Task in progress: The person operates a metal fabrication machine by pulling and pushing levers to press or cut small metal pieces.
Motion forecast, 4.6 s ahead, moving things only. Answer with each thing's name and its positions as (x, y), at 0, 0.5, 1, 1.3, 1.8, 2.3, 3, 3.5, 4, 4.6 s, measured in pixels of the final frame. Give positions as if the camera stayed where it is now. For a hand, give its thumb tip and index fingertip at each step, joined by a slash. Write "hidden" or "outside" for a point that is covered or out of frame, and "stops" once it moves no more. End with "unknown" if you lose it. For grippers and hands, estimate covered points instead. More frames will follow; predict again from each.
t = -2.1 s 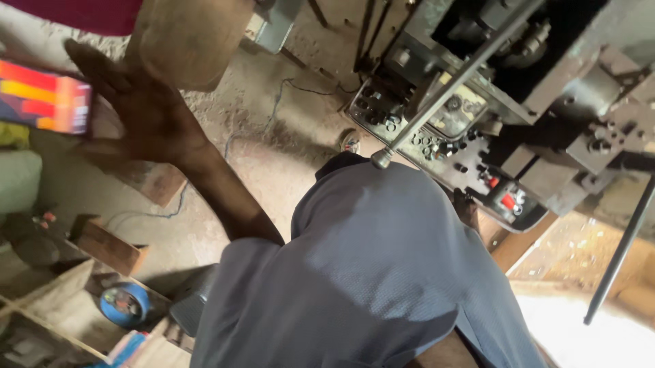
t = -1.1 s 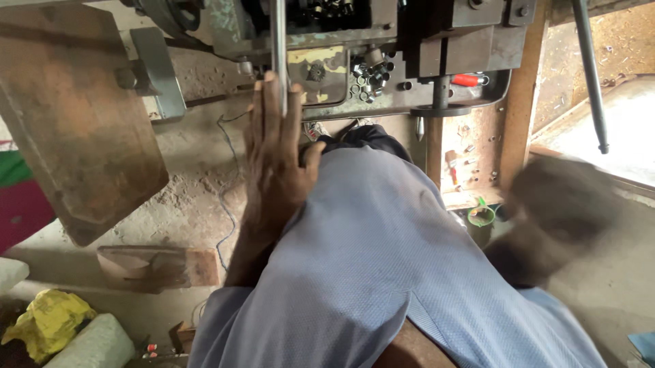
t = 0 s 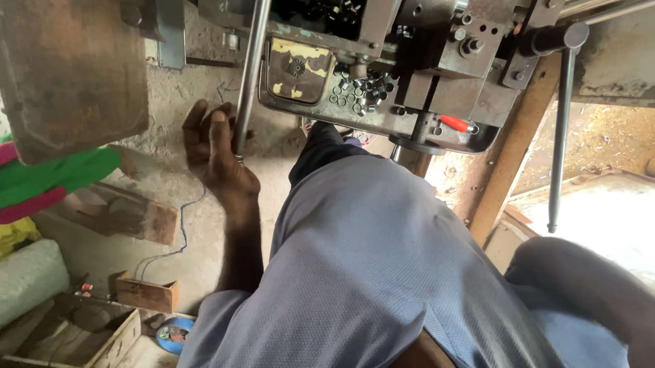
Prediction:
long steel lever: (252, 72) (242, 78) (190, 92) (181, 86) (165, 66) (164, 53) (166, 46) (188, 54) (179, 48) (172, 40)
round metal handwheel: (417, 145) (417, 145) (378, 136) (375, 142) (373, 136) (378, 140) (378, 152) (380, 161) stops
left hand: (216, 117)/(201, 101) (218, 127)/(203, 115) (256, 167)/(246, 155) (256, 167)/(250, 156) (258, 156)/(255, 153) (259, 156)/(255, 154) (256, 151)/(252, 148) (259, 144)/(255, 140) stops
right hand: (502, 159)/(493, 151) (476, 126)/(466, 125) (377, 157)/(384, 150) (344, 146)/(343, 137) (349, 137)/(343, 127) (353, 143)/(351, 135) (356, 149)/(356, 146) (355, 164)/(355, 155) (355, 160)/(352, 149) (354, 159)/(351, 148)

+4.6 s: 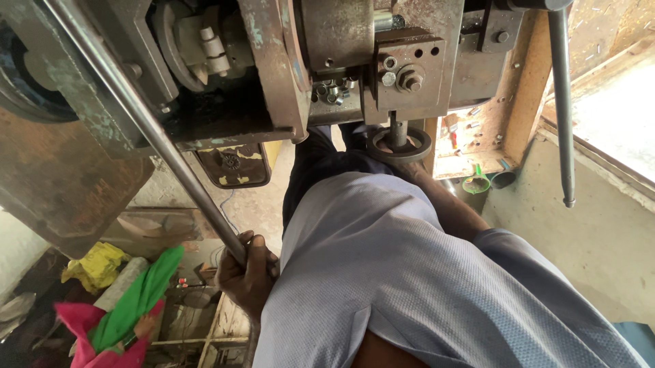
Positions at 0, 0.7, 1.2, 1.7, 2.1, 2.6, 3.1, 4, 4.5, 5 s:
long steel lever: (138, 114) (135, 111) (134, 111) (135, 111) (133, 111) (158, 105) (179, 112) (165, 131) (146, 127) (133, 128)
round metal handwheel: (398, 144) (397, 144) (397, 145) (397, 145) (397, 144) (398, 143) (405, 143) (421, 118) (415, 128) (416, 126)
left hand: (258, 239)/(254, 235) (257, 240)/(253, 236) (257, 239)/(253, 236) (257, 239)/(253, 236) (256, 240)/(252, 236) (246, 222)/(244, 220) (213, 231)/(218, 217) (238, 242)/(222, 219) (175, 248)/(150, 251) (93, 291)/(98, 258)
right hand: (373, 148)/(367, 137) (375, 144)/(367, 136) (372, 144)/(366, 136) (375, 144)/(369, 136) (377, 141)/(367, 132) (373, 144)/(365, 137) (374, 138)/(382, 134) (400, 113)/(419, 79) (389, 121)/(404, 106) (381, 137)/(385, 120)

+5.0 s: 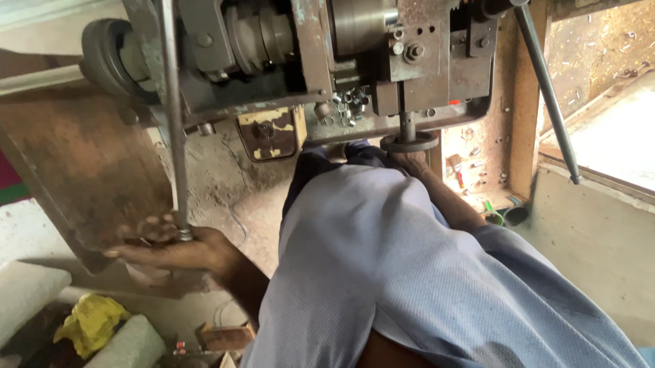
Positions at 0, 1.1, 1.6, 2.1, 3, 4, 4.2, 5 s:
long steel lever: (174, 107) (149, 87) (144, 91) (141, 94) (137, 93) (137, 95) (136, 94) (140, 99)
left hand: (114, 248)/(122, 223) (88, 234)/(82, 221) (59, 238)/(80, 221) (62, 237)/(81, 220) (62, 240)/(80, 226) (58, 242)/(85, 226) (60, 242)/(83, 226) (67, 242)/(81, 228)
right hand: (379, 154)/(382, 139) (370, 153)/(380, 156) (382, 155)/(386, 156) (390, 156)/(388, 148) (450, 139)/(418, 145) (450, 136)/(418, 144) (451, 134)/(418, 143) (380, 163)/(380, 162)

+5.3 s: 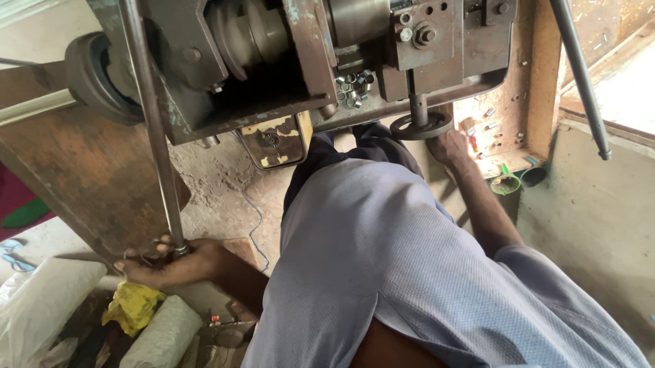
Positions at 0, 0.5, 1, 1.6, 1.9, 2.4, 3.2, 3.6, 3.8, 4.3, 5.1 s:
long steel lever: (152, 114) (140, 114) (140, 117) (138, 117) (138, 117) (134, 113) (135, 112) (134, 112) (135, 113) stops
left hand: (131, 269)/(120, 256) (94, 276)/(101, 253) (91, 275)/(101, 254) (93, 274)/(101, 250) (95, 275)/(102, 251) (91, 276)/(94, 247) (91, 271)/(99, 249) (92, 273)/(96, 248) (90, 272)/(95, 249) (92, 273)/(95, 247) (92, 275)/(102, 254)
right hand: (423, 128)/(422, 121) (418, 135)/(415, 129) (471, 120)/(441, 122) (475, 117)/(438, 124) (473, 117)/(437, 127) (430, 133)/(425, 140) (415, 145)/(410, 140) (413, 140)/(409, 144) (464, 118)/(438, 120) (474, 113)/(438, 123) (439, 143)/(430, 148)

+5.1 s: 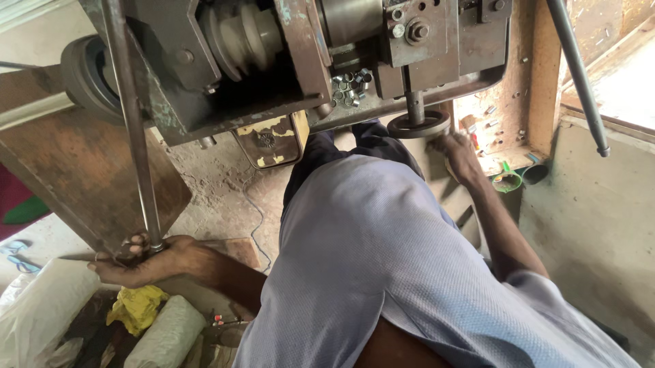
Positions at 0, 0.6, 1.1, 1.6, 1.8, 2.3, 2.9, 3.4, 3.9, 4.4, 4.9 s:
left hand: (89, 273)/(99, 252) (84, 268)/(93, 246) (88, 270)/(96, 249) (87, 270)/(94, 247) (91, 271)/(95, 247) (89, 270)/(97, 249) (107, 270)/(109, 252) (85, 270)/(91, 246) (90, 266)/(96, 244) (94, 269)/(98, 245) (94, 273)/(98, 246)
right hand: (438, 141)/(428, 146) (394, 138)/(396, 137) (410, 137)/(407, 140) (473, 109)/(435, 121) (471, 110)/(434, 119) (396, 135)/(398, 139) (412, 132)/(407, 130) (430, 134)/(424, 124) (463, 113)/(437, 116) (470, 110)/(435, 124) (395, 137)/(397, 139)

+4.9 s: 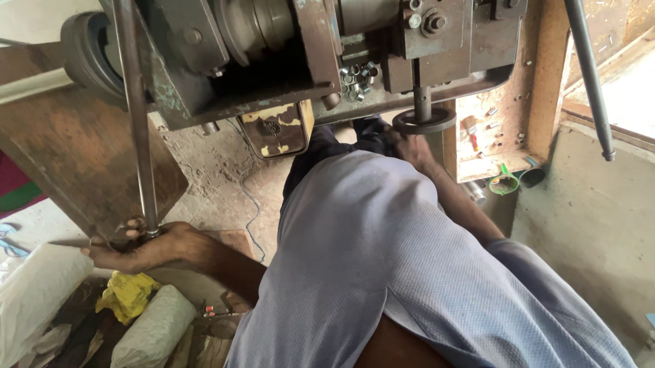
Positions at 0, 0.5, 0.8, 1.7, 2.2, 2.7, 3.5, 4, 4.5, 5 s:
long steel lever: (136, 104) (141, 105) (138, 104) (137, 104) (135, 105) (133, 101) (144, 120) (198, 109) (183, 127) (181, 135)
round metal handwheel: (424, 121) (422, 119) (424, 122) (426, 120) (424, 119) (423, 118) (418, 115) (449, 120) (439, 107) (436, 100)
left hand: (89, 260)/(93, 233) (110, 263)/(104, 243) (86, 255)/(92, 231) (87, 257)/(96, 233) (89, 257)/(97, 238) (89, 257)/(95, 237) (140, 249)/(120, 256) (138, 213)/(150, 200) (138, 232)/(153, 222) (140, 240)/(164, 235)
right hand: (398, 132)/(400, 133) (411, 127)/(407, 127) (402, 138)/(401, 137) (480, 107)/(442, 116) (474, 106)/(439, 112) (443, 128)/(436, 136) (396, 127)/(395, 123) (422, 131)/(419, 125) (410, 119)/(407, 112) (413, 113)/(408, 106)

